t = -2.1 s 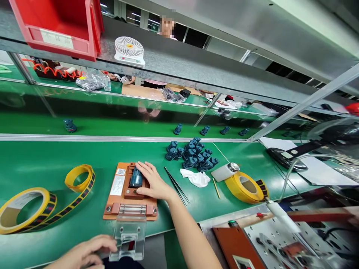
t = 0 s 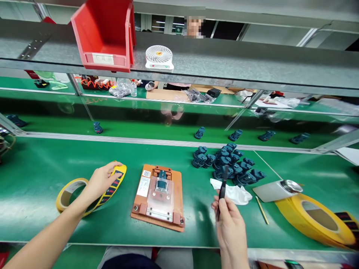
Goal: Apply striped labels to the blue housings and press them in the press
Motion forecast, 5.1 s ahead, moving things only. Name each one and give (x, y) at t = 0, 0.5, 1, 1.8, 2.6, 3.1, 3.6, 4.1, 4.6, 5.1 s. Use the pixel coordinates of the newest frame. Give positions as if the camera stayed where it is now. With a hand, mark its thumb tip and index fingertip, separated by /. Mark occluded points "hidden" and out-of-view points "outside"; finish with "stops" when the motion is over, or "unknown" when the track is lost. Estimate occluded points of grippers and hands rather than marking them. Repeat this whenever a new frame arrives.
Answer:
blue plastic housing: (162, 181) (162, 181) (162, 181) (162, 181) (162, 181) (162, 181) (162, 181) (161, 181) (161, 182) (168, 174)
black tweezers: (223, 191) (136, 171) (136, 169) (186, 166) (185, 167) (202, 163) (197, 191) (203, 199) stops
yellow roll of striped labels: (84, 194) (76, 204) (76, 201) (94, 189) stops
clear hinged jig lid: (160, 198) (160, 198) (160, 198) (160, 198) (160, 198) (161, 198) (158, 247) (157, 239) stops
small dark striped label: hidden (112, 182) (114, 181) (162, 185) (161, 186) (161, 186) (161, 186) (161, 187) (160, 186) (169, 181)
left hand: (125, 175)/(123, 167) (106, 183)/(104, 183) (109, 179)/(112, 180) (156, 222)/(161, 204) (161, 218)/(164, 199) (165, 223)/(166, 190) (146, 247)/(160, 254) (147, 235)/(159, 222) (149, 205)/(157, 197) (167, 162)/(170, 158)
right hand: (219, 198)/(217, 193) (131, 175)/(132, 171) (128, 172)/(128, 172) (174, 171)/(175, 172) (174, 172)/(174, 173) (189, 166)/(188, 167) (199, 197)/(198, 188) (168, 190)/(161, 184) (154, 193)/(165, 182) (171, 182)/(170, 176)

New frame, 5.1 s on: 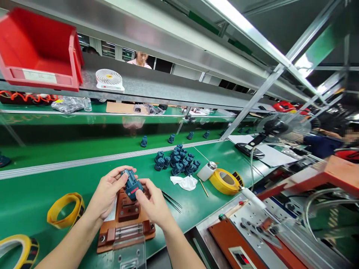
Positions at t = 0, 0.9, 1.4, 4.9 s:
blue plastic housing: (132, 185) (122, 194) (128, 187) outside
small dark striped label: (134, 191) (132, 193) (131, 194) outside
left hand: (129, 173)/(132, 168) (127, 175)/(124, 184) (127, 171)/(128, 174) outside

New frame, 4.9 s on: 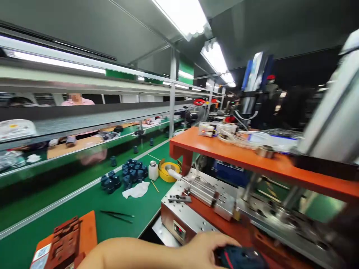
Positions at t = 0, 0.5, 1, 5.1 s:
blue plastic housing: (241, 259) (234, 250) (228, 243) (230, 244)
small dark striped label: (228, 259) (220, 250) (214, 242) (216, 243)

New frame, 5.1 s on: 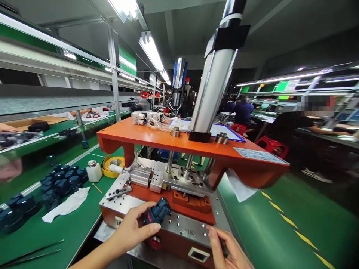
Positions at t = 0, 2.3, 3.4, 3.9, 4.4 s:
left hand: (160, 226)/(159, 206) outside/(89, 241) outside outside outside

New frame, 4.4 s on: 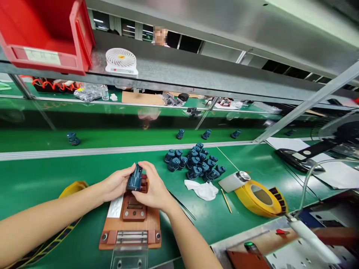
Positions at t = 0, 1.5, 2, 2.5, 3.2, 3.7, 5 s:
blue plastic housing: (135, 179) (135, 194) stops
black tweezers: (182, 205) (182, 205) (173, 201) (177, 198) (115, 191) (98, 187) (154, 180)
yellow roll of striped labels: (53, 224) (53, 224) (49, 225) (42, 225) (35, 239) (33, 242) (30, 232)
small dark striped label: hidden hidden hidden hidden (69, 203) (61, 215) (133, 202)
left hand: (137, 164)/(143, 169) (60, 243)/(68, 223) (47, 223)/(52, 210) (94, 175)/(92, 178) (61, 205)/(62, 206) (64, 207)/(68, 208) (130, 244)/(137, 226)

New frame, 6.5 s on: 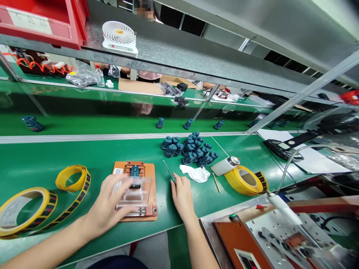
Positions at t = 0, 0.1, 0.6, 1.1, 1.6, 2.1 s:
blue plastic housing: (135, 176) (135, 176) (134, 175) (134, 178) (127, 177) (128, 175)
black tweezers: (170, 173) (172, 176) (178, 186) stops
clear hinged jig lid: (133, 191) (134, 226) (129, 239) stops
left hand: (130, 202)/(132, 183) (122, 232)/(131, 237) (118, 243)/(131, 224) (114, 233)/(125, 220) (128, 165)/(132, 155) (129, 163)/(132, 153)
right hand: (175, 181)/(172, 175) (176, 184)/(175, 177) (142, 183)/(134, 178) (130, 190)/(139, 176) (126, 190)/(133, 173) (137, 168)/(133, 177)

